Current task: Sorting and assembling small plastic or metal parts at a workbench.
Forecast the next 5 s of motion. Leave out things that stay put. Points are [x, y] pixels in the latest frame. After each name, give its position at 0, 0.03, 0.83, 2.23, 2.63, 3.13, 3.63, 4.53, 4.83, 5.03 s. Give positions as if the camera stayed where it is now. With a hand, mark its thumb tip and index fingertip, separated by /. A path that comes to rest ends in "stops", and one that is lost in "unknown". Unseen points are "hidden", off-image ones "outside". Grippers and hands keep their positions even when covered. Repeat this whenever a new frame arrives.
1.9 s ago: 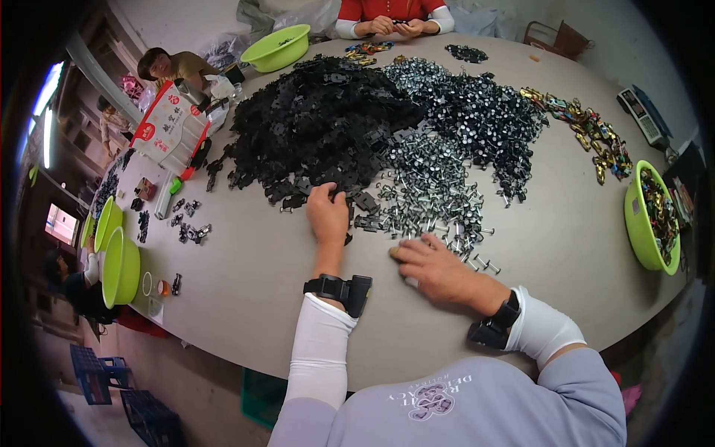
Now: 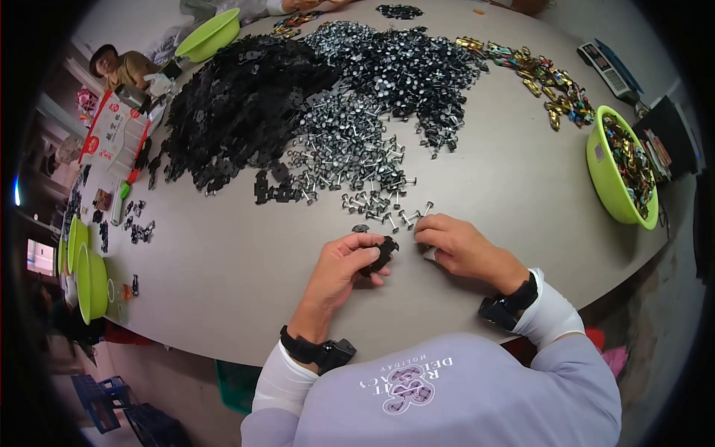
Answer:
black plastic toy car chassis: [379, 255] [378, 257] [388, 260] [405, 263] [405, 265] [403, 267] [398, 268] [334, 223] [255, 309] [238, 382]
small wheeled toy motor: hidden hidden hidden [451, 151] [459, 217] [416, 256] [404, 263] [347, 223] [269, 310] hidden
metal axle with wheels: [418, 227] [416, 228] [401, 261] [415, 261] [414, 263] hidden hidden hidden hidden hidden
left hand: [380, 254]/[381, 243] [379, 255]/[381, 244] [385, 260]/[391, 254] [399, 259]/[407, 252] [398, 260]/[405, 250] [394, 256]/[407, 254] [391, 259]/[398, 267] [329, 213]/[319, 216] [238, 307]/[237, 303] [227, 380]/[225, 376]
right hand: [436, 250]/[420, 242] [436, 250]/[420, 242] [415, 269]/[398, 249] [458, 148]/[452, 142] [467, 206]/[463, 204] [435, 265]/[425, 258] [423, 275]/[413, 270] [413, 196]/[403, 174] [442, 176]/[437, 169] [443, 171]/[439, 169]

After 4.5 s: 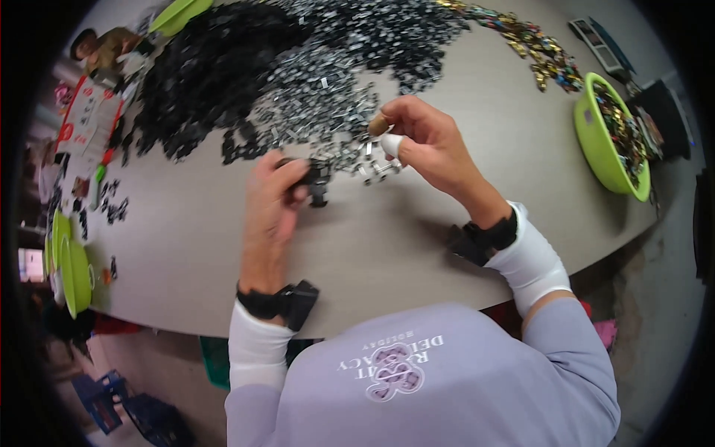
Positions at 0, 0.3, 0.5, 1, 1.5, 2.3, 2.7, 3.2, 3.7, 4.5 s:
black plastic toy car chassis: [306, 173] [225, 271] [217, 354] hidden hidden hidden hidden hidden hidden hidden
black plastic toy car chassis: [318, 194] [318, 194] [318, 194] [318, 194] [301, 160] [361, 188] [364, 185] [365, 193] [369, 195] [376, 194]
small wheeled toy motor: [320, 173] [240, 271] hidden hidden hidden hidden hidden hidden hidden hidden
small wheeled toy motor: hidden hidden hidden hidden hidden hidden hidden [408, 105] [391, 103] [417, 146]
metal axle with wheels: hidden [408, 164] [408, 164] [398, 176] [403, 166] [378, 184] [377, 184] [379, 193] [384, 195] [391, 192]
left hand: [300, 162]/[290, 166] [207, 268]/[207, 266] [206, 352]/[204, 347] [241, 209]/[242, 202] [314, 168]/[302, 169] [356, 180]/[363, 184] [356, 179]/[362, 184] [360, 186]/[371, 183] [363, 184]/[375, 184] [364, 196]/[378, 186]
right hand: [391, 142]/[380, 119] [424, 126]/[419, 119] [425, 122]/[421, 120] [408, 178]/[394, 172] [416, 170]/[407, 151] [400, 190]/[374, 175] [388, 193]/[369, 174] [421, 111]/[412, 102] [402, 109]/[393, 102] [432, 151]/[423, 143]

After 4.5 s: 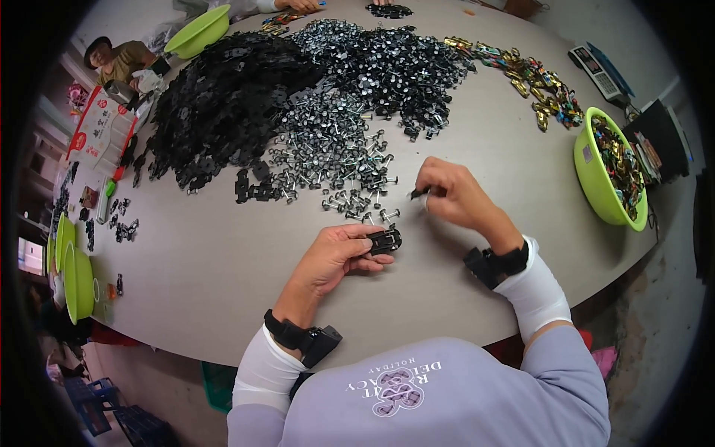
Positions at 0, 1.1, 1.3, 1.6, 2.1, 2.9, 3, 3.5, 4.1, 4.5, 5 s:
black plastic toy car chassis: [381, 241] [379, 244] [377, 245] [372, 254] [232, 347] hidden hidden hidden hidden hidden hidden
black plastic toy car chassis: hidden hidden hidden [240, 186] [240, 186] [236, 181] [233, 184] [341, 227] [372, 239] [374, 246] [387, 242]
small wheeled toy motor: [420, 194] [383, 242] [381, 243] [323, 289] [243, 348] hidden hidden hidden hidden hidden hidden
metal axle with wheels: hidden hidden hidden hidden [391, 213] [394, 219] [394, 218] [393, 225] [386, 235] [391, 238] [399, 242]
left hand: [369, 242]/[382, 231] [368, 238]/[375, 245] [368, 240]/[378, 245] [376, 251]/[361, 252] [225, 348]/[213, 344] [241, 192]/[232, 194] [235, 197]/[228, 196] [336, 222]/[336, 217] [368, 233]/[367, 233] [371, 233]/[373, 236] [380, 234]/[389, 236]
right hand: [434, 199]/[426, 191] [403, 251]/[397, 250] [398, 252]/[392, 251] [393, 267]/[374, 250] [427, 204]/[417, 198] [419, 232]/[407, 221] [419, 230]/[406, 222] [420, 234]/[404, 226] [416, 236]/[391, 220] [405, 246]/[378, 234] [431, 143]/[418, 129]

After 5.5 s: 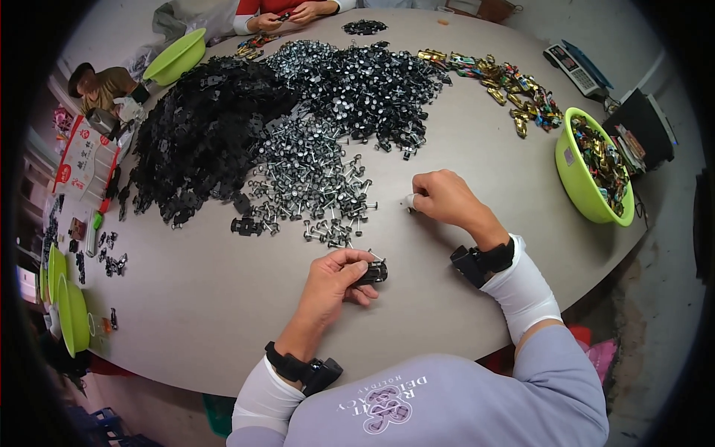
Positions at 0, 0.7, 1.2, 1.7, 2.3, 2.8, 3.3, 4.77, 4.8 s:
black plastic toy car chassis: [370, 273] [375, 272] [367, 270] [372, 277] [325, 308] hidden hidden hidden hidden
black plastic toy car chassis: [247, 227] [247, 227] [247, 227] [247, 227] [247, 227] [247, 227] [251, 227] [355, 262] [355, 262]
small wheeled toy motor: [411, 206] [424, 216] [373, 267] [377, 275] [343, 310] hidden hidden hidden hidden
left hand: [364, 263]/[371, 260] [361, 258]/[376, 257] [355, 261]/[372, 263] [365, 270]/[370, 280] [337, 306]/[319, 304] [224, 402]/[220, 401] [253, 233]/[245, 222] [353, 259]/[358, 255] [354, 259]/[359, 256]
right hand: [428, 201]/[419, 195] [438, 208]/[422, 208] [395, 280]/[380, 275] [387, 288]/[390, 281] [387, 296]/[369, 279] [389, 262]/[373, 260] [395, 261]/[383, 260] [391, 263]/[369, 255] [391, 264]/[369, 256]

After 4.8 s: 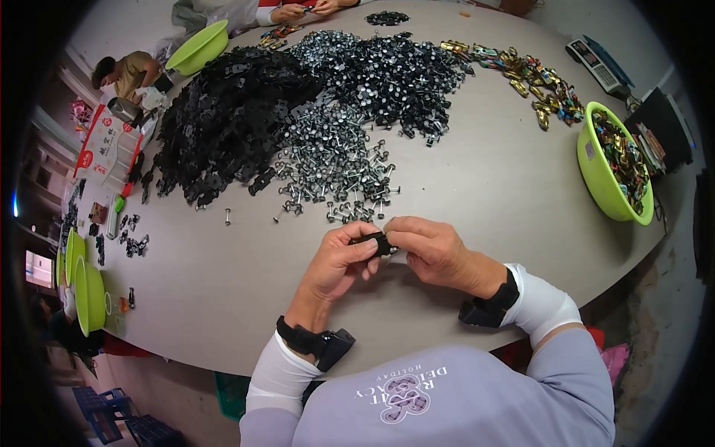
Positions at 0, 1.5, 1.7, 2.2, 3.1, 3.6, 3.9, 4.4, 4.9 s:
black plastic toy car chassis: [375, 244] [381, 250] [381, 249] [389, 258] [255, 390] hidden hidden hidden hidden
small wheeled toy motor: hidden [392, 247] [388, 246] [335, 313] [266, 393] hidden hidden hidden hidden
metal axle with wheels: [228, 217] [228, 217] [228, 217] [228, 217] [228, 217] [206, 225] hidden hidden hidden
left hand: [374, 241]/[379, 238] [373, 232]/[391, 241] [369, 235]/[386, 239] [387, 248]/[397, 260] [254, 391]/[248, 387] [225, 222]/[217, 222] [347, 239]/[347, 239] [207, 206]/[204, 199] [273, 200]/[257, 178]
right hand: [410, 247]/[389, 237] [418, 248]/[407, 243] [407, 256]/[397, 251] [399, 272]/[400, 267] [424, 228]/[414, 222] [428, 216]/[420, 210] [391, 256]/[379, 235] [408, 227]/[405, 216] [408, 213]/[409, 200]

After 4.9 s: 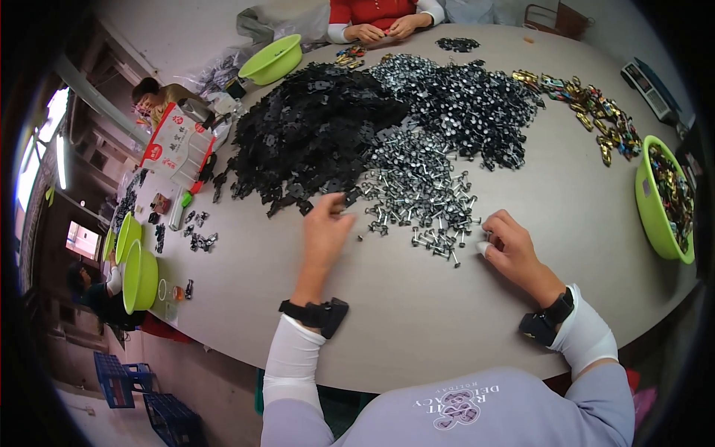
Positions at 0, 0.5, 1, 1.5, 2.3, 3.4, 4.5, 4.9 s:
black plastic toy car chassis: hidden hidden hidden hidden hidden [381, 226] [454, 282] [458, 284]
heap of black plastic chassis: [315, 134] [315, 134] [310, 134] [310, 136] [314, 177] stops
left hand: [356, 219]/[342, 196] [459, 202]/[426, 151] [337, 165]/[307, 139] [350, 154]/[325, 139] [357, 239]/[334, 205] [385, 233]/[385, 225] [450, 270]/[455, 269] [459, 269]/[463, 274]
right hand: [485, 244]/[487, 232] [481, 246]/[479, 231] [484, 245]/[483, 230] [480, 249]/[481, 236] [483, 249]/[479, 240] [483, 252]/[481, 244] [480, 292]/[469, 276] [482, 293]/[468, 274]

